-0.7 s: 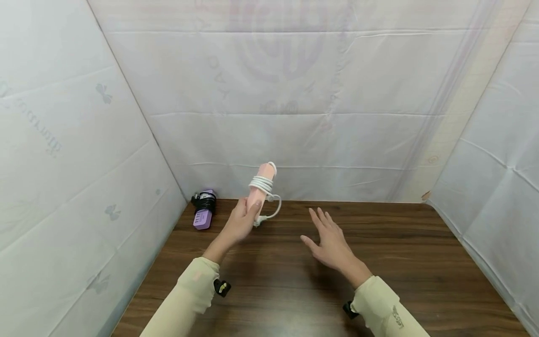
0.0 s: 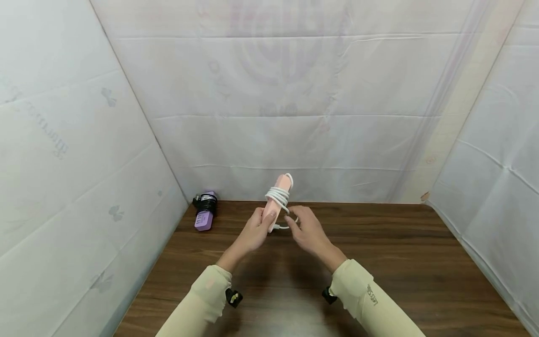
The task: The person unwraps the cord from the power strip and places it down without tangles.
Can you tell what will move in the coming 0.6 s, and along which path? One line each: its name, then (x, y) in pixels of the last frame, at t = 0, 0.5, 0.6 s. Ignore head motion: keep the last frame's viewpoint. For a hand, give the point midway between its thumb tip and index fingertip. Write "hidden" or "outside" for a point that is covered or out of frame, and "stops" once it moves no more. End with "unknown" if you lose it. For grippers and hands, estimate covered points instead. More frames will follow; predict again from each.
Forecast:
pink power strip with white cord: (277, 199) (270, 196) (266, 193)
left hand: (267, 214) (260, 211) (256, 208)
right hand: (279, 216) (285, 221) (290, 223)

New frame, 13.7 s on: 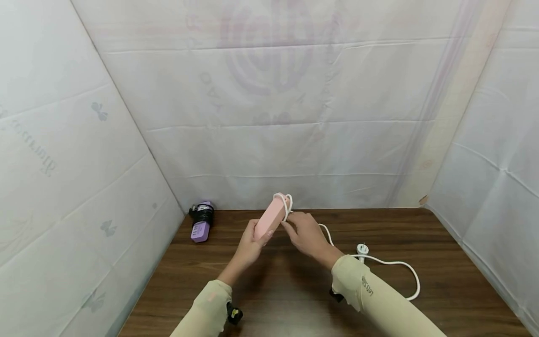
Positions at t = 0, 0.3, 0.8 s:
right hand: (275, 225) (283, 221) (295, 210)

